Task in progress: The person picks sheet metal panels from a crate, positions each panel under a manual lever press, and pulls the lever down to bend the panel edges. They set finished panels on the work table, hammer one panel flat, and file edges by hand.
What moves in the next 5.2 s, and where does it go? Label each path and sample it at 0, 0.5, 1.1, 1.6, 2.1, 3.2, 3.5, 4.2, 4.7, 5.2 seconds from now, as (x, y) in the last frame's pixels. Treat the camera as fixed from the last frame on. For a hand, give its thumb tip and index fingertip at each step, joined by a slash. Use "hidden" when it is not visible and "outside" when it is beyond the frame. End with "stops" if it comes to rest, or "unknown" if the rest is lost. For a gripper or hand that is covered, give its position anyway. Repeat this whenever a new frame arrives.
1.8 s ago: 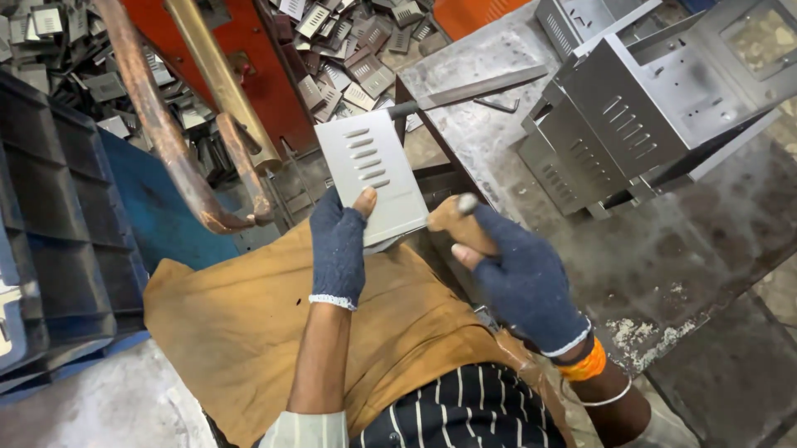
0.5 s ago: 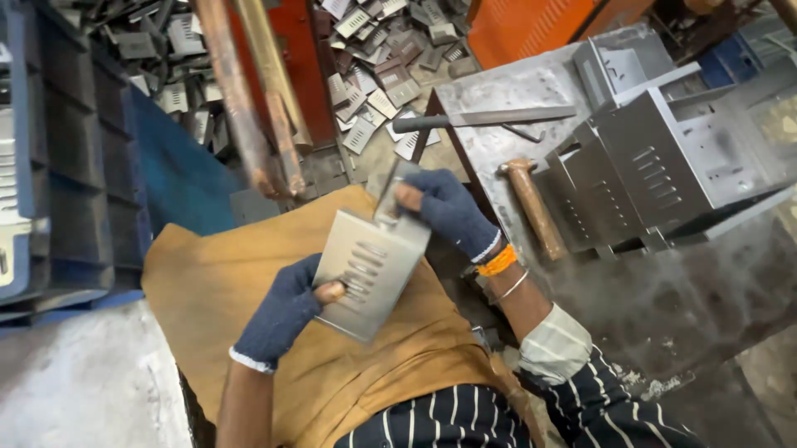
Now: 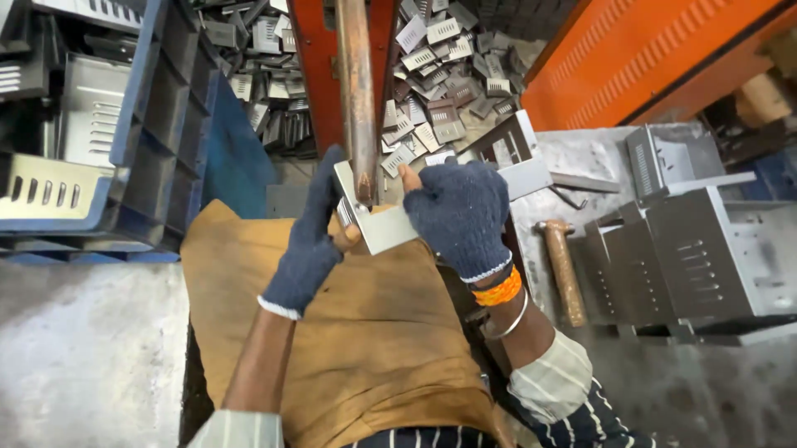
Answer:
vented sheet metal chassis: (442, 193) (453, 177) (455, 176) (446, 150) (445, 163) (343, 253) (275, 159) (283, 138) (289, 140) (304, 119)
left hand: (365, 229)/(331, 154) (367, 217)/(346, 132) (362, 221)/(346, 137) (346, 185)/(338, 111) (253, 167)/(333, 134) (302, 233)/(300, 258) (337, 179)/(320, 180) (347, 166)/(332, 155) (346, 166)/(333, 159) (367, 135)/(345, 131)
right hand: (403, 173)/(429, 205) (399, 161)/(425, 188) (398, 172)/(419, 189) (384, 147)/(408, 167) (385, 174)/(405, 188) (440, 221)/(443, 195) (373, 226)/(388, 155) (365, 209)/(391, 138) (364, 212)/(386, 146) (415, 156)/(415, 114)

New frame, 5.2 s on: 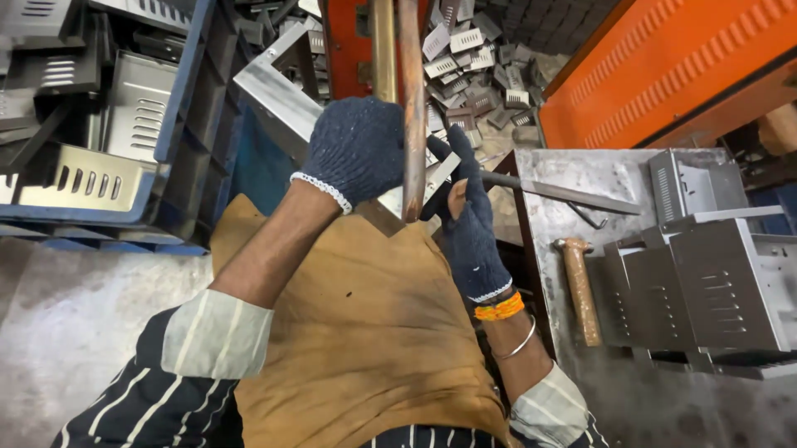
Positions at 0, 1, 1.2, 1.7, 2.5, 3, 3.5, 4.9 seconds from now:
vented sheet metal chassis: (342, 131) (322, 253) (325, 263) (447, 343) (757, 271) (762, 286) (765, 283) outside
stack of vented metal chassis: (704, 296) (704, 296) (704, 296) (704, 296) (704, 296) (704, 296) (711, 315) (764, 333)
left hand: (413, 154)/(391, 149) (404, 272)/(388, 273) (410, 288)/(393, 290) (612, 384)/(583, 392) (641, 393)/(692, 377) (632, 406)/(660, 395) (621, 398)/(636, 385) (645, 383)/(687, 354)
right hand: (460, 178)/(458, 135) (426, 314)/(451, 232) (440, 331)/(456, 239) (628, 284)/(589, 315) outside outside (622, 346)/(650, 345) (707, 354)/(731, 371)

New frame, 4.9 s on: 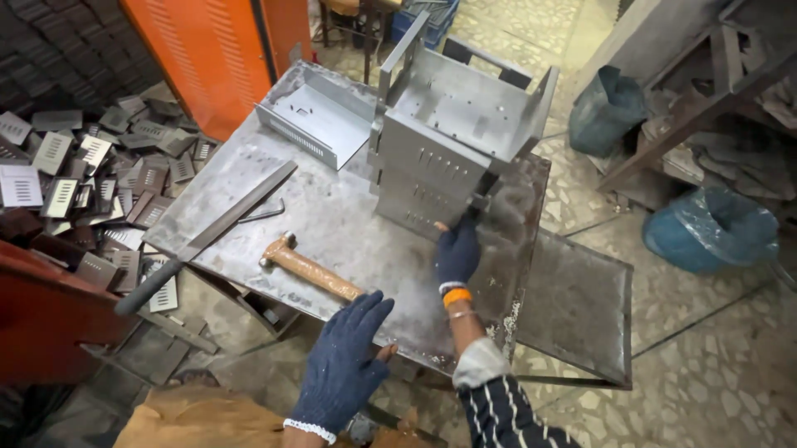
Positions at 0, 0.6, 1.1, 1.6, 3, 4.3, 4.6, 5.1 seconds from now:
vented sheet metal chassis: (463, 109) (477, 71) (406, 139) (406, 139) (406, 139) (406, 139) hidden hidden
flat file with black handle: (209, 235) (209, 235) (209, 235) (209, 235) (209, 235) (136, 307) outside outside
stack of vented metal chassis: (426, 197) (443, 164) (441, 181) stops
left hand: (393, 352)/(388, 300) (380, 359)/(375, 308) (293, 381)/(280, 331) outside outside outside outside outside
right hand: (441, 222)/(462, 213) (449, 195)/(468, 186) (358, 269)/(363, 262) outside outside (130, 351)/(133, 343) outside outside

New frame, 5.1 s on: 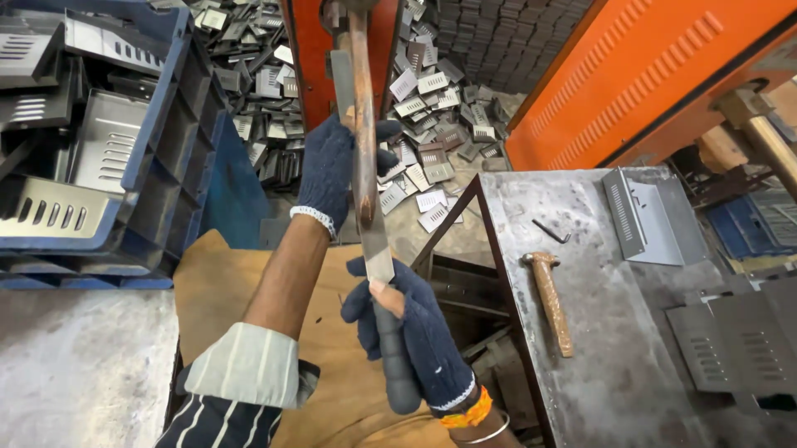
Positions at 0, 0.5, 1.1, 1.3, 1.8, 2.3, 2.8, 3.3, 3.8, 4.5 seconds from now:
flat file with black handle: (371, 234) (376, 255) (377, 260) (380, 295) (379, 275) (383, 290) (379, 279) (392, 260) (342, 250) (483, 264)
left hand: (350, 119)/(370, 118) (356, 144)/(380, 145) (360, 144)/(379, 135) (361, 163)/(379, 151) (361, 154)/(378, 145) (369, 177)/(383, 165) (356, 168)/(378, 160) (325, 170)/(348, 179) (236, 164)/(250, 204) (422, 267)/(435, 260)
right hand: (378, 287)/(357, 273) (379, 316)/(357, 306) (381, 316)/(355, 305) (383, 345)/(356, 335) (384, 317)/(358, 334) (383, 334)/(362, 351) (381, 323)/(361, 344) (474, 365)/(459, 297) (457, 327)/(414, 283) (487, 315)/(477, 301)

